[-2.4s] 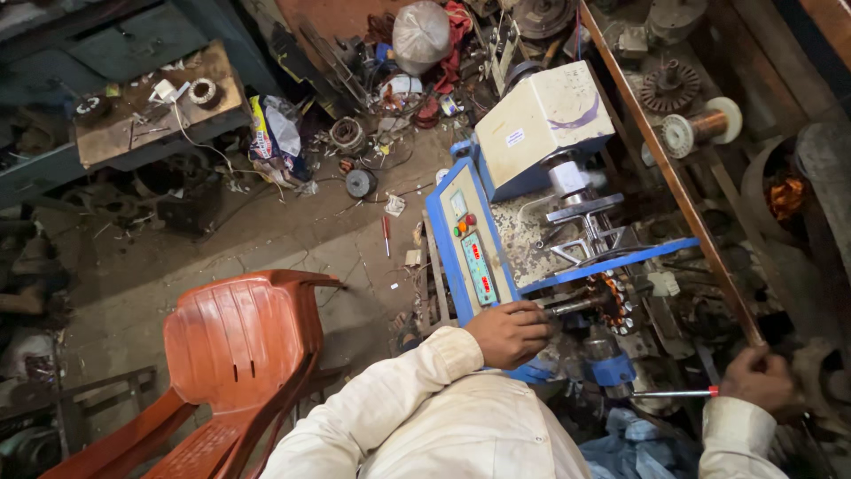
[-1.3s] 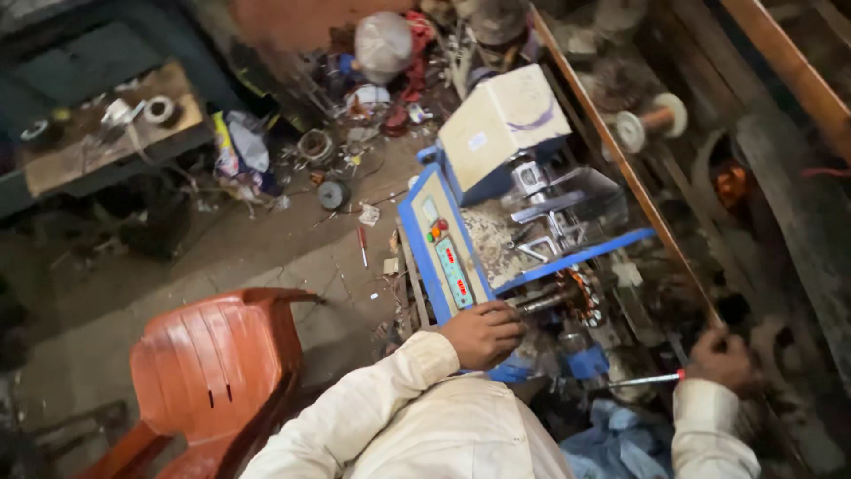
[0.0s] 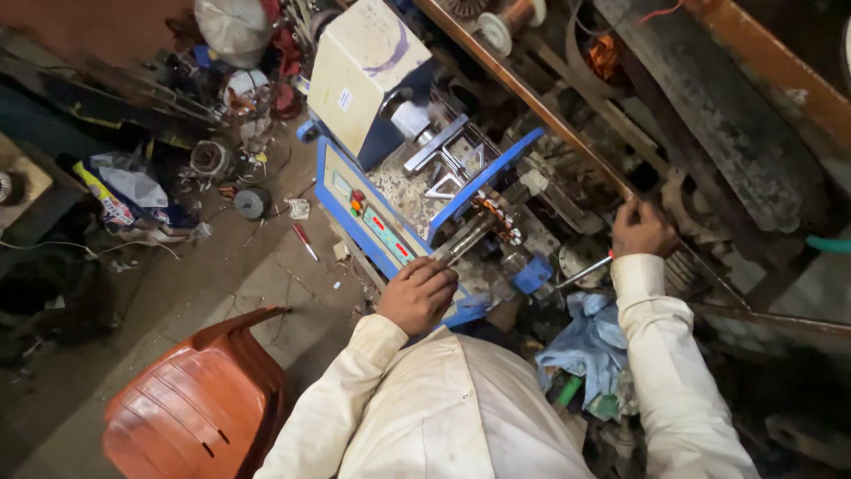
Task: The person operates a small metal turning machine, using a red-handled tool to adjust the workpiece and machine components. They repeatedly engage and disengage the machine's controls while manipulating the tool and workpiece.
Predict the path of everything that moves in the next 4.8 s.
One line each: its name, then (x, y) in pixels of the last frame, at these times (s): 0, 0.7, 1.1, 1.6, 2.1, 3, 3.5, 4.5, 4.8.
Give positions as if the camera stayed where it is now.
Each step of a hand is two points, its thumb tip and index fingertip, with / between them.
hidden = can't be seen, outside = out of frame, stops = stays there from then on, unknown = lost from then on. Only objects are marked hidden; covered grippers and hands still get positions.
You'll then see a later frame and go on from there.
left hand: (449, 297)/(454, 285) (450, 294)/(455, 281) (449, 294)/(455, 281) (442, 315)/(451, 298) (444, 317)/(452, 305) (439, 324)/(452, 310) (379, 207)/(369, 185) (533, 115)/(527, 83) (472, 167)/(461, 147)

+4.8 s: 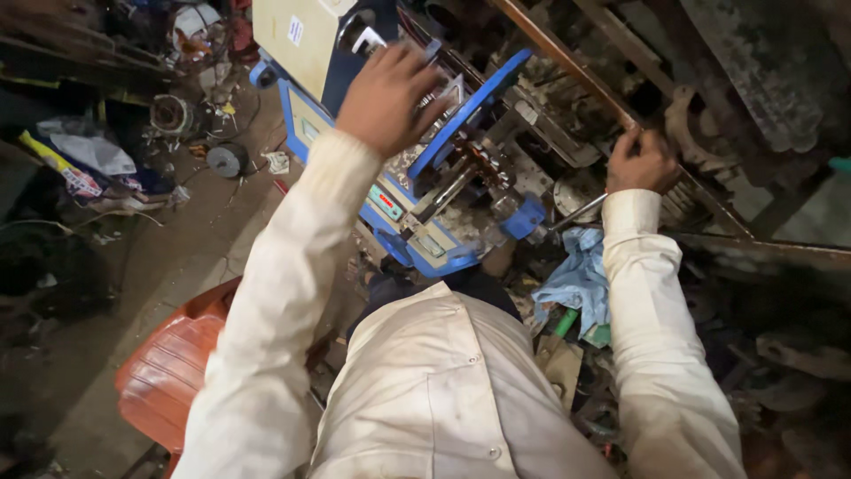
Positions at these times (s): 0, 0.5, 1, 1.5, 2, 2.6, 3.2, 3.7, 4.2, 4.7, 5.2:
red-handled metal lever: (585, 209) (585, 209) (588, 234) (544, 252) (570, 274) stops
copper-wound stator: (487, 161) (487, 161) (487, 161) (487, 161) (477, 161) (473, 154) (485, 175) (479, 174) (467, 162) stops
rotating metal winding arm: (372, 45) (372, 63) stops
left hand: (447, 103)/(433, 80) (418, 197)/(427, 153) (424, 179)/(435, 150) (422, 181)/(431, 154) (424, 179)/(434, 154) (409, 178)/(424, 140) (432, 161)/(430, 144) (425, 179)/(428, 162) (426, 186)/(430, 165) (417, 190)/(429, 169) (418, 192)/(429, 169)
right hand: (634, 128)/(635, 148) (630, 128)/(634, 146) (645, 184)/(625, 206) (517, 243)/(530, 237) (488, 165)/(489, 141) (495, 168)/(496, 142) (494, 187)/(506, 164) (492, 177)/(497, 152) (474, 168)/(470, 138) (471, 167)/(472, 141) (469, 160)/(466, 140)

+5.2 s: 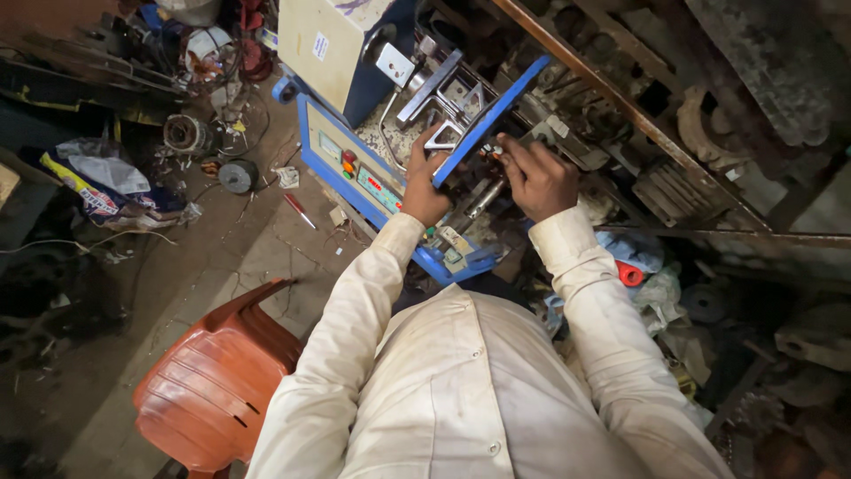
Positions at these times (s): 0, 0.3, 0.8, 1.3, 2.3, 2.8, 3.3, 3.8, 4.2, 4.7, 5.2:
red-handled metal lever: (622, 271) (622, 271) (624, 240) (632, 227) (639, 219) (639, 219) (639, 219) (639, 219) (639, 219) (650, 203) (608, 216)
copper-wound stator: (497, 156) (513, 171) (513, 171) (513, 171) (516, 170) (518, 169) (518, 170) (517, 169) (521, 167) stops
right hand: (505, 154)/(502, 134) (519, 210)/(540, 176) (605, 228)/(602, 224) (625, 212)/(622, 196) (552, 152)/(530, 148) (531, 182)/(541, 148) (535, 181)/(540, 153) (536, 166)/(535, 153) (544, 155)/(526, 157) (605, 148)/(604, 146) (629, 146)/(629, 141)

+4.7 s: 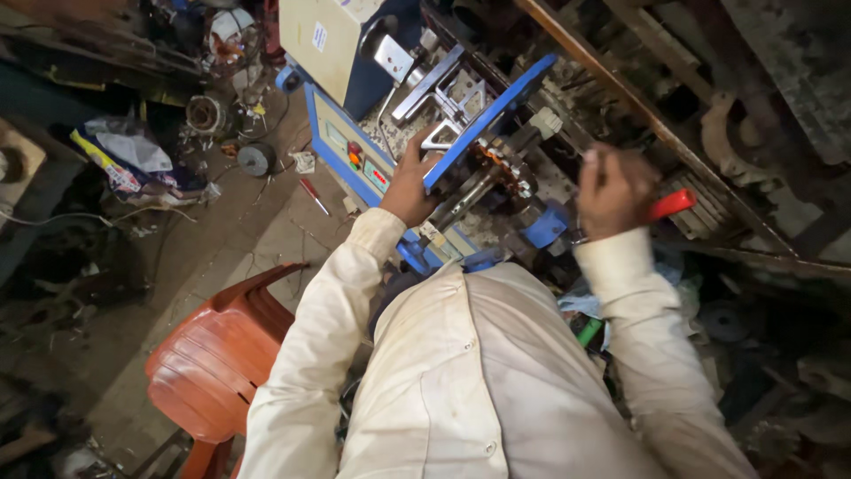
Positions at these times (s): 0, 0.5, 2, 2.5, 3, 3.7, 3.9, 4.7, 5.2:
red-handled metal lever: (645, 214) (602, 223) (596, 221) stops
rotating metal winding arm: (394, 57) (394, 57) (392, 51) (408, 57) (406, 63) (352, 64) stops
left hand: (437, 192)/(453, 157) (436, 195)/(450, 158) (363, 78)/(366, 67) (295, 87)/(308, 68) (374, 67)/(388, 67) (397, 216)/(384, 185) (409, 212)/(387, 184) (393, 198)/(376, 176) (443, 242)/(416, 195)
right hand: (594, 156)/(595, 152) (624, 154)/(625, 148) (661, 159)/(663, 157) (661, 150)/(662, 150) (669, 154)/(670, 152) (661, 164)/(661, 161) stops

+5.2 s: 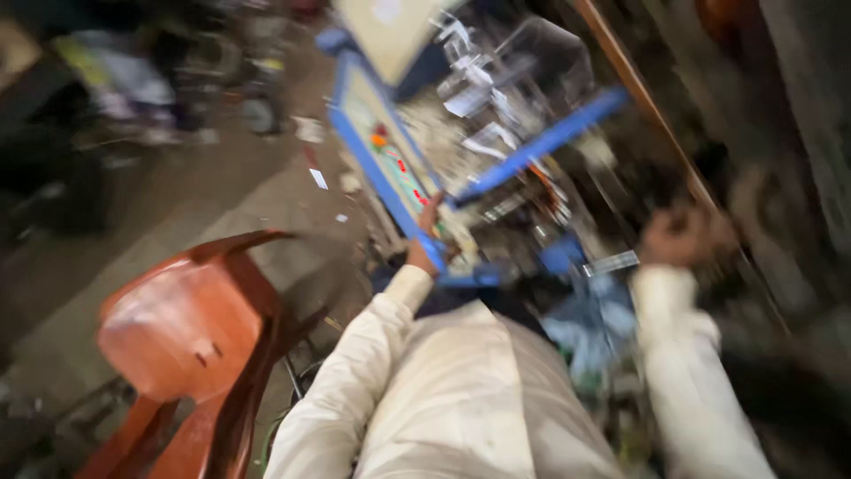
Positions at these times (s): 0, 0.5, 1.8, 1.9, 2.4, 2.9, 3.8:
left hand: (458, 246)/(441, 195) (449, 239)/(438, 194) (448, 239)/(431, 189) (448, 239)/(430, 189) (442, 245)/(429, 193) (436, 248)/(425, 197) (443, 240)/(427, 193)
right hand: (675, 210)/(675, 210) (653, 213)/(652, 213) (617, 229)/(630, 214) (616, 226)/(628, 209) (621, 205)/(634, 195) (623, 202)/(637, 192) (623, 212)/(634, 203)

